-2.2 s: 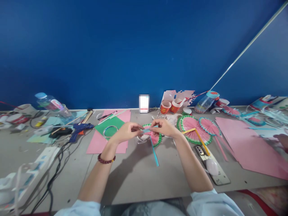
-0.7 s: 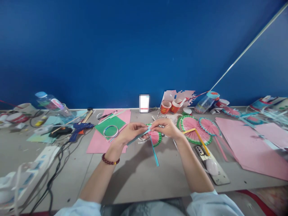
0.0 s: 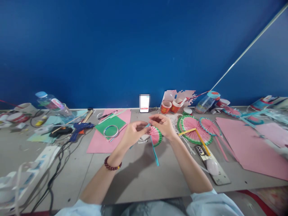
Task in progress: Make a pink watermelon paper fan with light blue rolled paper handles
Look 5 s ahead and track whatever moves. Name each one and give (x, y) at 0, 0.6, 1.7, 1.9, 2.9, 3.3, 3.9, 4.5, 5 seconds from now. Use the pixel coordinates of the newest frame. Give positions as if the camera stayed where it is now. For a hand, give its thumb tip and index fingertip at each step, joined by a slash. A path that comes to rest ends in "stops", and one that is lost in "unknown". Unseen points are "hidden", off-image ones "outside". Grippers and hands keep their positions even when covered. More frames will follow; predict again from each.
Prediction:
light blue rolled paper handle: (148, 126) (149, 123) (149, 122) (149, 122) (150, 122) (150, 120) (153, 119) (155, 116) (153, 117)
left hand: (152, 128)/(150, 126) (150, 126)/(148, 125) (149, 124)/(149, 125) (150, 124)/(149, 125) (149, 125)/(147, 122) (147, 124)/(147, 123) (149, 127)/(147, 124) (146, 123)/(145, 120) (145, 123)/(145, 122)
right hand: (150, 122)/(149, 119) (150, 122)/(150, 118) (149, 123)/(148, 122) (149, 122)/(150, 124) (154, 117)/(154, 120) (152, 119)/(150, 119) (154, 117)/(157, 123) (157, 115)/(159, 119) (155, 115)/(155, 118)

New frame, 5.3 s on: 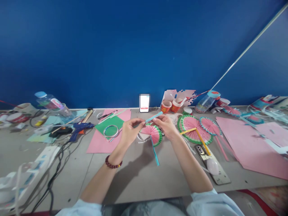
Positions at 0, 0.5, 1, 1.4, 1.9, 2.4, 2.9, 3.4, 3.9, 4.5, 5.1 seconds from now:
light blue rolled paper handle: (153, 117) (155, 120) (154, 119) (154, 119) (154, 118) (156, 118) (156, 118) (156, 117) (156, 117) (156, 116) (147, 141)
left hand: (145, 123)/(145, 123) (147, 126)/(147, 124) (147, 125)/(146, 126) (146, 124)/(145, 125) (145, 123)/(145, 126) (147, 125)/(146, 126) (146, 123)/(145, 127) (148, 125)/(148, 126) (149, 124)/(148, 128) (152, 130)/(156, 126) (113, 134)/(115, 131)
right hand: (152, 119)/(151, 119) (149, 122)/(150, 124) (151, 119)/(151, 125) (153, 117)/(152, 121) (150, 121)/(148, 122) (151, 119)/(152, 123) (151, 119)/(153, 124) (151, 119)/(153, 123) (150, 120)/(150, 124) (155, 116)/(153, 118) (145, 138)/(144, 131)

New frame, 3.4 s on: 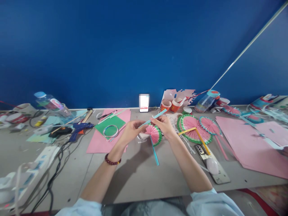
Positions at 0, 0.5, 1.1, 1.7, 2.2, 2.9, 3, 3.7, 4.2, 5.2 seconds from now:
light blue rolled paper handle: (155, 117) (155, 116) (155, 116) (147, 140) (144, 164) (146, 166) stops
thin white roll of double-sided tape: (111, 131) (111, 131) (111, 131) (111, 131) (110, 133) (138, 153) (140, 153) (140, 158) (139, 155) (133, 153)
left hand: (148, 125)/(147, 125) (148, 123)/(148, 128) (152, 129)/(155, 126) (112, 134)/(115, 131) (113, 137)/(114, 137) (136, 156)/(135, 154) (138, 158)/(138, 156) (141, 160)/(141, 157) (140, 159)/(140, 154) (136, 159)/(137, 152)
right hand: (150, 118)/(152, 123) (149, 120)/(150, 123) (155, 115)/(153, 118) (145, 138)/(143, 131) (144, 159)/(140, 146) (151, 156)/(147, 147) (150, 158)/(147, 146) (148, 160)/(146, 158) (148, 158)/(148, 154) (148, 165)/(140, 166)

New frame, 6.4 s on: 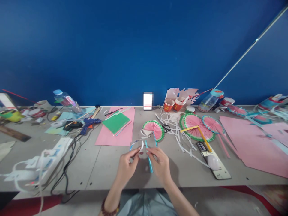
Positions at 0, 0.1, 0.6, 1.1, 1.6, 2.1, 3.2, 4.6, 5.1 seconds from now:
light blue rolled paper handle: (149, 157) (149, 157) (149, 157) (149, 157) (149, 157) (149, 156) (155, 151) (150, 146) (151, 146)
thin white roll of double-sided tape: (137, 148) (137, 148) (128, 141) (118, 124) stops
short white strip of tape: (144, 151) (144, 152) (143, 160) (154, 149) (156, 150) (153, 150) (149, 145) stops
left hand: (139, 155)/(141, 148) (139, 154)/(140, 148) (129, 146)/(130, 142) (123, 127)/(124, 126) (120, 127)/(122, 124) (149, 146)/(147, 144) (148, 143)/(148, 143) (150, 147)/(149, 145) (150, 146)/(150, 146)
right hand: (149, 153)/(146, 150) (149, 154)/(146, 151) (152, 165)/(146, 166) (159, 152)/(158, 148) (159, 151)/(158, 151) (157, 152)/(157, 153) (153, 148)/(152, 151) (152, 146)/(152, 149) (152, 145)/(152, 149)

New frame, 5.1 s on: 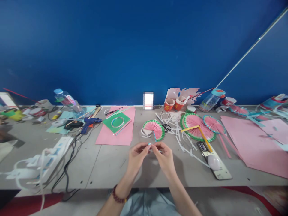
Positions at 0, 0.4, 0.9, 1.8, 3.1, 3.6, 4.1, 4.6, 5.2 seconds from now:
light blue rolled paper handle: (150, 146) (152, 148) (153, 148) (151, 147) (150, 145) (149, 136) (148, 136) stops
short white strip of tape: (149, 145) (148, 144) (148, 144) (147, 144) (144, 134) (150, 126) (152, 127) (149, 127) (148, 128)
left hand: (151, 146)/(150, 145) (148, 143)/(148, 145) (146, 143)/(146, 143) (143, 141)/(144, 141) (144, 129)/(143, 132) (147, 131)/(148, 132) (151, 134)/(151, 133) (149, 134)/(150, 132) (150, 135)/(152, 134)
right hand: (153, 145)/(153, 149) (151, 146)/(150, 148) (151, 145)/(152, 146) (152, 148)/(150, 147) (145, 137)/(144, 136) (149, 130)/(151, 130) (153, 130)/(153, 128) (151, 132)/(148, 131) (151, 134)/(148, 132)

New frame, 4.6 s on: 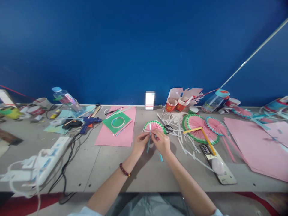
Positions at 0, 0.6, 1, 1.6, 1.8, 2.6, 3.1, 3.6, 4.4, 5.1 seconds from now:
light blue rolled paper handle: (149, 139) (149, 137) (150, 137) (149, 137) (149, 137) (149, 134) (146, 133) (151, 135) (153, 133) (162, 135)
short white strip of tape: (150, 128) (149, 129) (151, 129) (149, 129) (150, 129) (162, 127) hidden hidden hidden hidden
right hand: (153, 134)/(149, 132) (153, 135)/(149, 133) (154, 134)/(151, 133) (153, 135)/(149, 133) (153, 135)/(149, 134) (162, 128)/(162, 128) (174, 124)/(176, 126) (156, 129)/(157, 131) (159, 128)/(156, 129) (163, 126)/(161, 125)

